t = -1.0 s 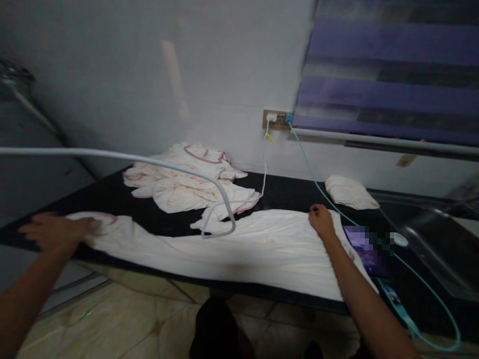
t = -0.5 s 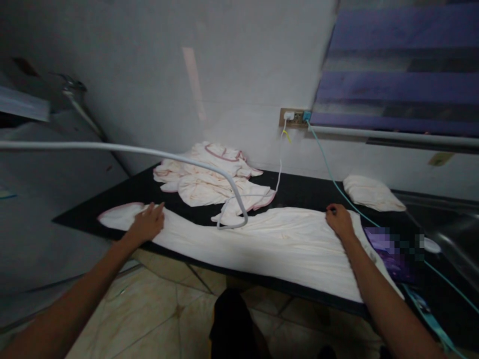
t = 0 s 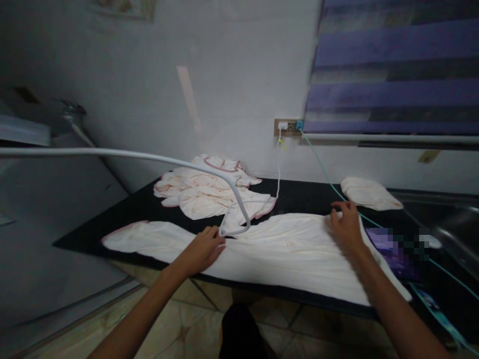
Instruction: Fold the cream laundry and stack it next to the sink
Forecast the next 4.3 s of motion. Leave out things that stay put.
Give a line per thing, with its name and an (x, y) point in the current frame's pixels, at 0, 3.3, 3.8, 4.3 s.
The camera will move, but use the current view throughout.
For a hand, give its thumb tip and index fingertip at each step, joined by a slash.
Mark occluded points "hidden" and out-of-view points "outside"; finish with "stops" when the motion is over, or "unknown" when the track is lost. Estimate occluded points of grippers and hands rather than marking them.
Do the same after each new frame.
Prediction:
cream trousers with pink-trimmed cuffs: (258, 254) (235, 248) (234, 254) (246, 251)
right hand: (331, 210)/(329, 205) (324, 220)/(323, 216) (328, 218)/(326, 212) (310, 224)/(311, 215)

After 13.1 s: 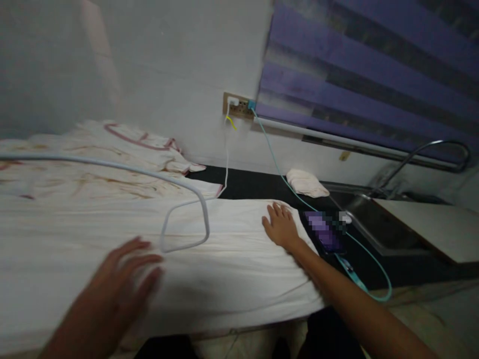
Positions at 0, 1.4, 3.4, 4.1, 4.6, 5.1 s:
cream trousers with pink-trimmed cuffs: (150, 254) (150, 261) (178, 280) (154, 284) (152, 279) (147, 280)
left hand: (172, 278)/(180, 270) (349, 300)/(348, 331) (271, 249)/(268, 251) (245, 247)/(250, 235) (235, 266)/(230, 243) (177, 248)/(192, 230)
right hand: (264, 219)/(268, 207) (291, 211)/(289, 209) (336, 297)/(332, 292) (284, 203)/(280, 216) (285, 202)/(281, 211) (283, 202)/(279, 211)

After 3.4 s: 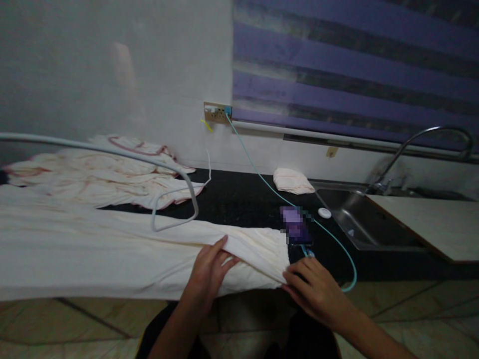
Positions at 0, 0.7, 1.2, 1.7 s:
cream trousers with pink-trimmed cuffs: (127, 254) (108, 256) (114, 255) (107, 255)
left hand: (228, 238)/(227, 240) (205, 235)/(215, 226) (192, 251)/(196, 233) (137, 231)/(154, 218)
right hand: (288, 285)/(284, 280) (246, 196)/(242, 208) (257, 197)/(254, 206) (255, 198)/(252, 206)

